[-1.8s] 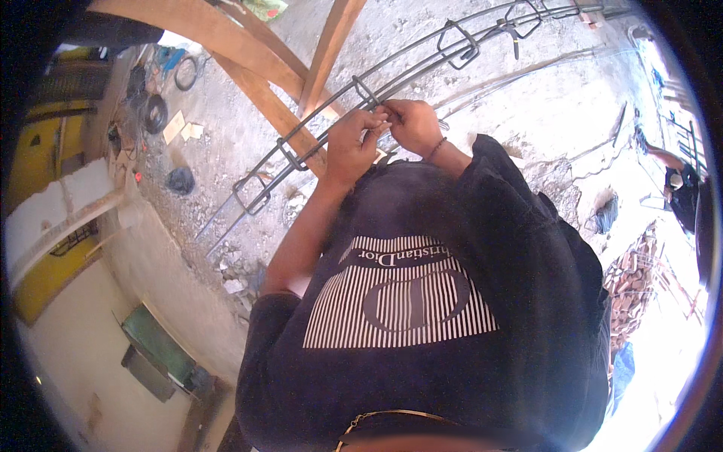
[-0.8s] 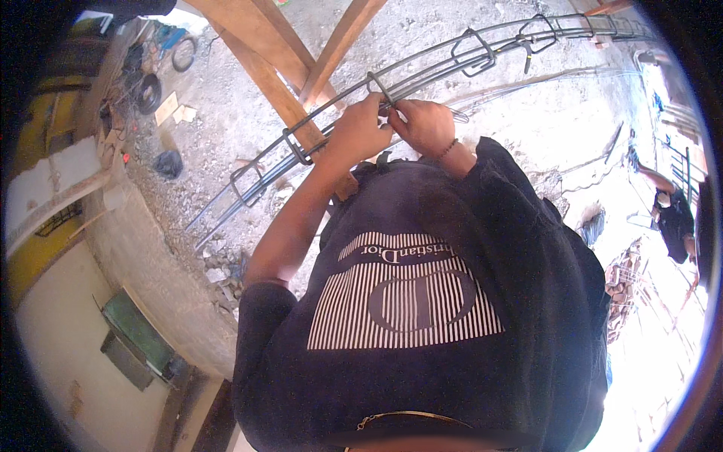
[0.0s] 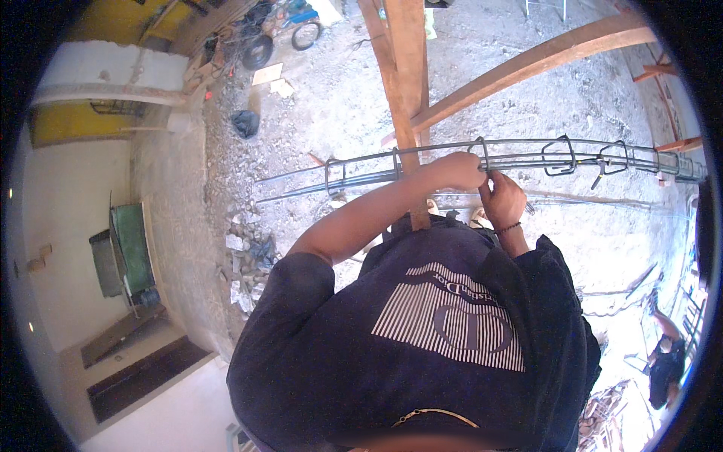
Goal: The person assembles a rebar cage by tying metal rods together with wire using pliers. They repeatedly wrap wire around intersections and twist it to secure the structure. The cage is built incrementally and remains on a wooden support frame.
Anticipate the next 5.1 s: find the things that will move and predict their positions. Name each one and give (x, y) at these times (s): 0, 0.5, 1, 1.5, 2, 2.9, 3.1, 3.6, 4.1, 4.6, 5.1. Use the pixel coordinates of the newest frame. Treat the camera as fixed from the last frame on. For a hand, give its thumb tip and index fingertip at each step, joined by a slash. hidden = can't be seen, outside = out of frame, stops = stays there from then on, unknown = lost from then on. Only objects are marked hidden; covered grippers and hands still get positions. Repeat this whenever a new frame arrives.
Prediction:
black long-handled pliers: (598, 179) (598, 179) (598, 179) (598, 179) (598, 179) (598, 179) (598, 179) (598, 179) (596, 182) (684, 194) (689, 192)
bunch of thin tie wire: (524, 206) (524, 207) (524, 207) (522, 206) (490, 179) (490, 184) (487, 185) (490, 200) (479, 206) (481, 212) (507, 217)
left hand: (481, 179)/(473, 176) (475, 182)/(472, 164) (479, 165)/(479, 157) (482, 169)/(484, 164) (488, 176)/(484, 172) (473, 178)/(494, 164) (475, 179)/(493, 165) (481, 199)/(478, 189) (478, 186)/(482, 190) (486, 188)/(488, 193) (503, 188)/(503, 191)
right hand: (483, 177)/(490, 178) (479, 177)/(486, 178) (478, 176)/(486, 177) (476, 174)/(485, 178) (481, 177)/(487, 179) (484, 187)/(481, 193) (481, 195)/(471, 199) (511, 212)/(504, 208) (583, 179)/(595, 178) (673, 228)/(679, 203) (694, 234)/(697, 190)

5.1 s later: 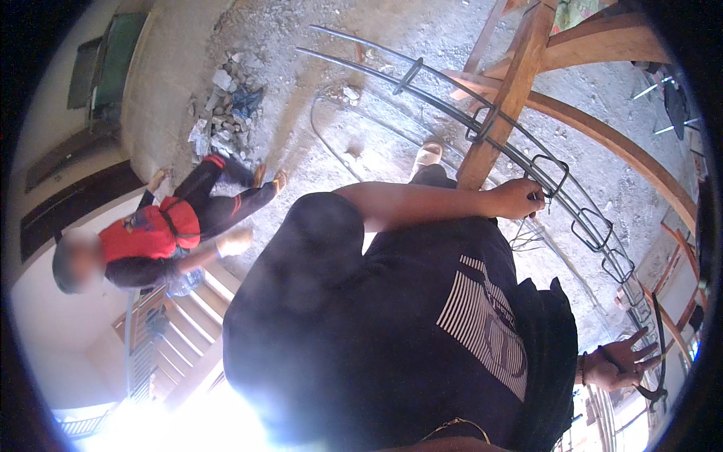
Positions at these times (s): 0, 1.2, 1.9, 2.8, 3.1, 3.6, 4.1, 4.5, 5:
black long-handled pliers: (660, 359) (591, 240) (550, 239) (552, 232) (550, 230) (544, 227) (541, 233) (544, 226) (560, 231)
bunch of thin tie wire: (526, 229) (521, 227) (517, 227) (521, 223) (523, 217) (512, 222) (515, 221) (517, 225) (519, 228)
left hand: (543, 206)/(538, 205) (537, 201)/(531, 202) (537, 201)/(531, 201) (539, 203)/(532, 204) (539, 197)/(533, 197) (532, 200)/(533, 196) stops
right hand: (641, 385)/(661, 362) (572, 248)/(575, 232) (525, 272)/(533, 247) (533, 257)/(529, 242) (522, 252)/(527, 235) (516, 262)/(524, 236) (508, 265)/(516, 245) (514, 248)/(522, 237) (531, 258)/(538, 244)

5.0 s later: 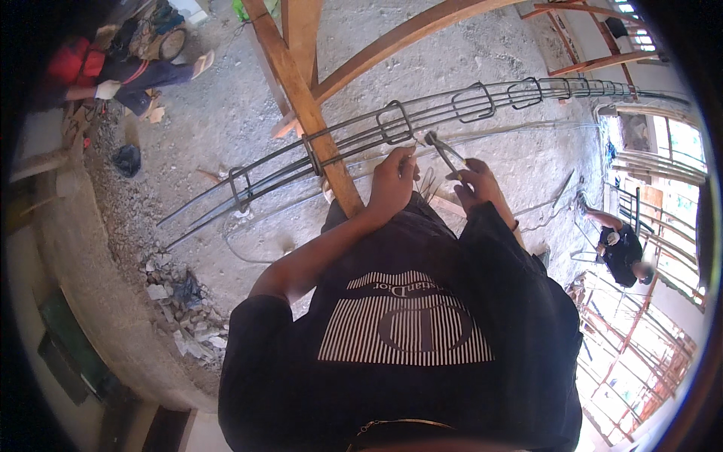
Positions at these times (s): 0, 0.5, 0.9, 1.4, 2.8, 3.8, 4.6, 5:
black long-handled pliers: (448, 156) (447, 151) (440, 154) (434, 154) (439, 161) (441, 155) (448, 155) (450, 153)
bunch of thin tie wire: (426, 183) (428, 185) (432, 184) (424, 181) (447, 164) (457, 158) stops
left hand: (412, 160)/(413, 153) (414, 161)/(417, 155) (418, 158)/(418, 153) (418, 156)/(418, 156) (436, 136)/(445, 144) (442, 137)/(452, 150) stops
right hand: (458, 188)/(452, 174) (469, 183)/(464, 167) (462, 176)/(464, 159) (455, 180)/(454, 150) (462, 198)/(459, 173) (468, 199)/(467, 187) (474, 190)/(473, 180) (476, 185)/(473, 178)

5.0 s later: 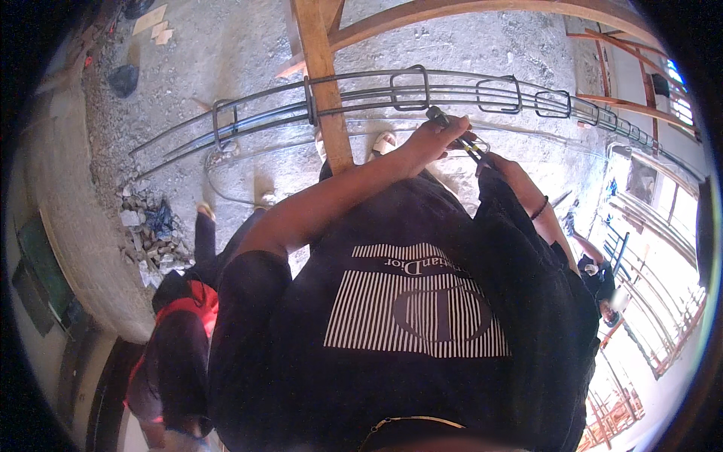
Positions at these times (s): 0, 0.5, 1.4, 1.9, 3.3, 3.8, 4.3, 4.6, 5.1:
black long-handled pliers: (461, 138) (420, 141) (434, 142) (415, 140) (427, 145) (434, 150) (495, 162) (485, 122) (448, 90)
bunch of thin tie wire: (472, 145) hidden hidden hidden (431, 154) (431, 162) (507, 187) (498, 145) (455, 124)
left hand: (461, 117)/(467, 132) (437, 125)/(445, 141) (428, 112)/(441, 135) (421, 101)/(429, 124) (427, 113)/(434, 132) (433, 109)/(443, 128) (504, 175)/(503, 160) (512, 129)/(492, 118) (429, 88)/(427, 80)
right hand: (479, 180)/(478, 171) (451, 186)/(447, 176) (441, 179)/(446, 166) (409, 187)/(406, 168) (432, 187)/(423, 190) (440, 196)/(430, 188) (446, 176)/(445, 166) (446, 154)/(446, 146) (415, 126)/(414, 116)

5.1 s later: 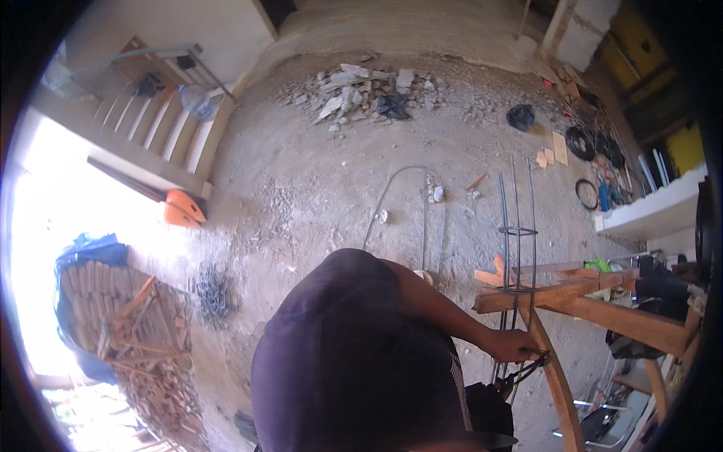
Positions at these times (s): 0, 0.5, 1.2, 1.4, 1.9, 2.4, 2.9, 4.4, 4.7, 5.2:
black long-handled pliers: (524, 372) (513, 353) (507, 346) (508, 342) hidden hidden hidden (518, 406) stops
bunch of thin tie wire: (506, 379) (496, 358) (481, 350) (486, 344) (495, 347) (486, 344) hidden (568, 320) (556, 314) (543, 328)
left hand: (537, 358)/(530, 359) (533, 338)/(522, 350) (515, 334)/(508, 347) (520, 329)/(513, 341) (524, 344)/(518, 350) (518, 347)/(511, 346) (536, 380)/(526, 382) (565, 318)/(558, 326) (556, 312)/(549, 321) (553, 326)/(545, 334)
right hand: (494, 356)/(496, 355) (499, 326)/(502, 324) (497, 303)/(499, 301) (498, 299)/(501, 298) (499, 298)/(502, 298) (497, 305)/(500, 305) (499, 323)/(502, 324) (517, 359)/(536, 383) (513, 360)/(530, 382) (515, 359)/(528, 382)

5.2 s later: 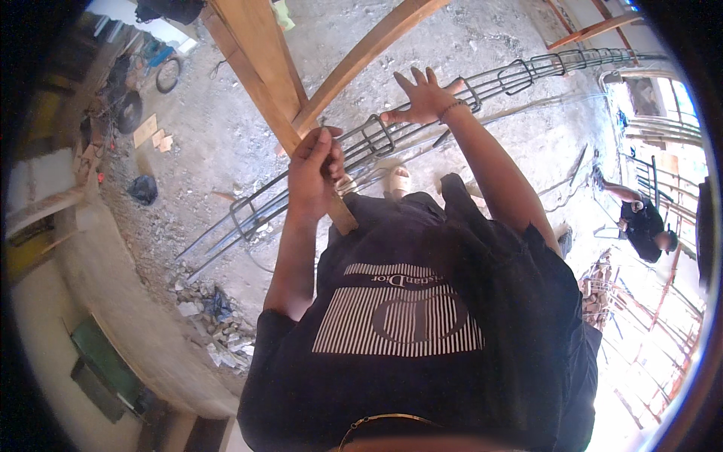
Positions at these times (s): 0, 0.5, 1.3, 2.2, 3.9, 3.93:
bunch of thin tie wire: (332, 147) (399, 158) (420, 143) (448, 113) (455, 106) (455, 107)
left hand: (323, 132)/(338, 133) (380, 126)/(396, 127) (424, 123)/(423, 116) (453, 115)/(443, 101) (445, 109)/(444, 95) (445, 109)/(445, 95)
right hand: (384, 123)/(402, 74) (426, 165)/(409, 164) (427, 148)/(428, 128) (455, 132)/(451, 123) (473, 117)/(466, 112) (474, 117)/(466, 113)

